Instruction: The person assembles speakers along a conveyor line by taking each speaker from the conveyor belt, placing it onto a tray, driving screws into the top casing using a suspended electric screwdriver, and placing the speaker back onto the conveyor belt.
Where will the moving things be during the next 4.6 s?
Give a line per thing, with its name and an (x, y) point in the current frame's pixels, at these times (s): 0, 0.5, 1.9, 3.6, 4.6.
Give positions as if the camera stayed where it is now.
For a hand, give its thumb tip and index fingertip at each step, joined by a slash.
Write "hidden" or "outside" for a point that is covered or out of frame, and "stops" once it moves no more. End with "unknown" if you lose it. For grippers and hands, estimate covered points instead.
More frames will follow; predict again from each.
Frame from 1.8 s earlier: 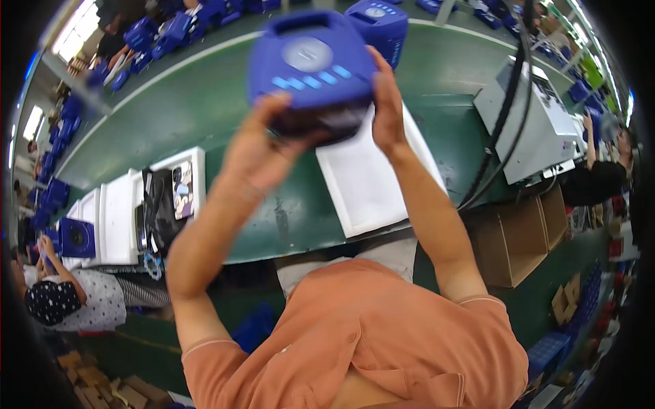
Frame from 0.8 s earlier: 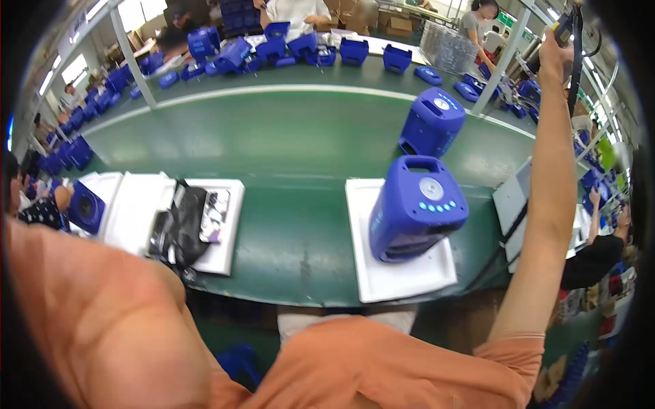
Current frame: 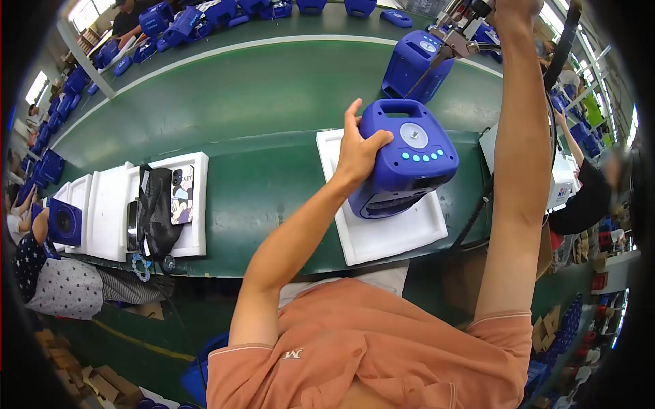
electric screwdriver: (473, 16) (436, 31) hidden hidden (470, 57)

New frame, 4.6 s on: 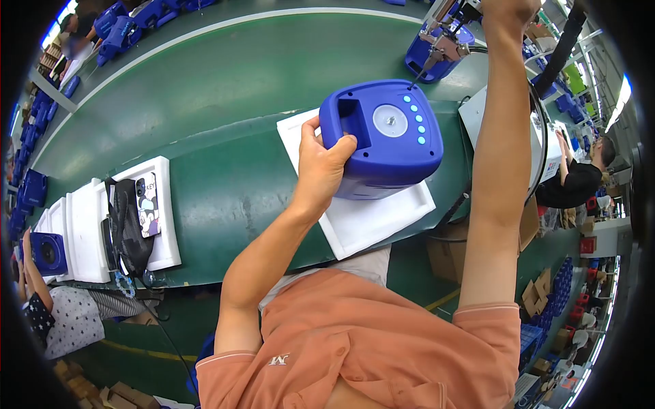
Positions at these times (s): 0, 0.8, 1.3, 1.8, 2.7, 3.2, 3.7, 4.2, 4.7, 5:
blue portable speaker: (381, 138) (378, 119) (369, 116) (370, 117) (332, 149) (284, 124) (329, 27) (342, 24) stops
electric screwdriver: (457, 20) (518, 9) (509, 36) (497, 44) (546, 26) hidden hidden hidden hidden hidden
left hand: (354, 132)/(332, 116) (404, 183)/(390, 159) (395, 181)/(378, 167) (395, 179)/(379, 165) (357, 230)/(334, 212) (305, 209)/(298, 181) (341, 41)/(329, 23) (314, 90)/(322, 74) (212, 201)/(198, 186) (150, 206)/(141, 199)

